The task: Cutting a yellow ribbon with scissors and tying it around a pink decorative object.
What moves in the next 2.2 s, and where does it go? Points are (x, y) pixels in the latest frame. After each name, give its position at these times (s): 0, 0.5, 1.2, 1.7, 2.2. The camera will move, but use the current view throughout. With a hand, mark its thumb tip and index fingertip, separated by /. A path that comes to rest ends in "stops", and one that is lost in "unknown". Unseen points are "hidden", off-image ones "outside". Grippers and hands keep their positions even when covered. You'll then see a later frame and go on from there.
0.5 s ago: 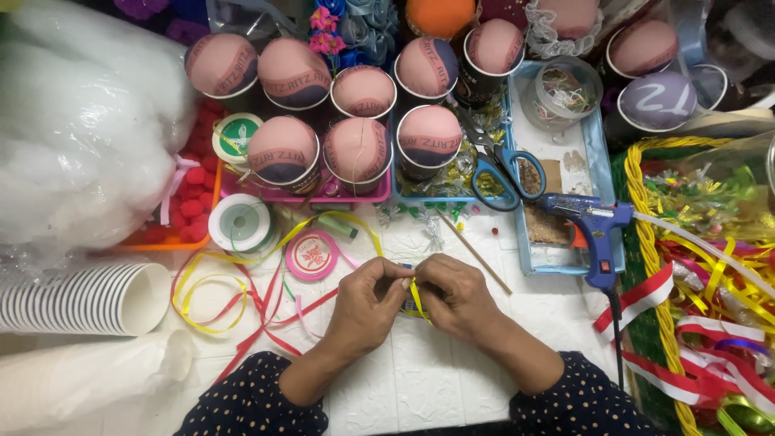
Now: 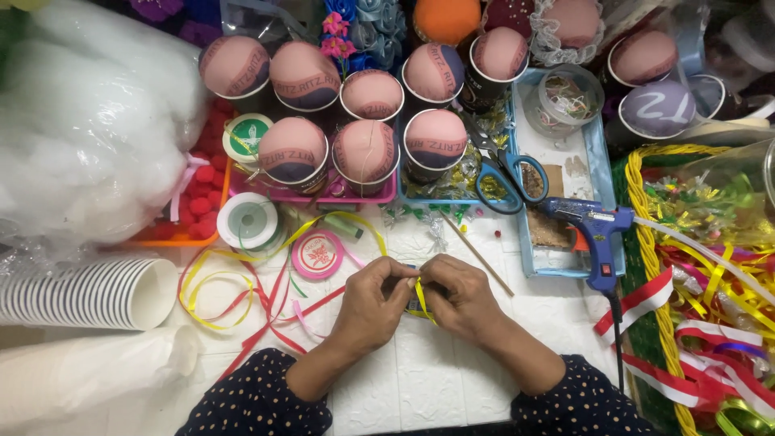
thin yellow ribbon: (420, 294) (418, 290) (409, 287) (412, 285) (404, 303)
left hand: (406, 282)/(415, 276) (408, 279)/(415, 271) (403, 264)/(406, 257) (405, 271)/(408, 257) (414, 280)/(416, 268)
right hand: (428, 283)/(420, 288) (426, 281)/(418, 280) (419, 279)/(419, 281) (438, 261)/(428, 260) (414, 278)/(407, 286)

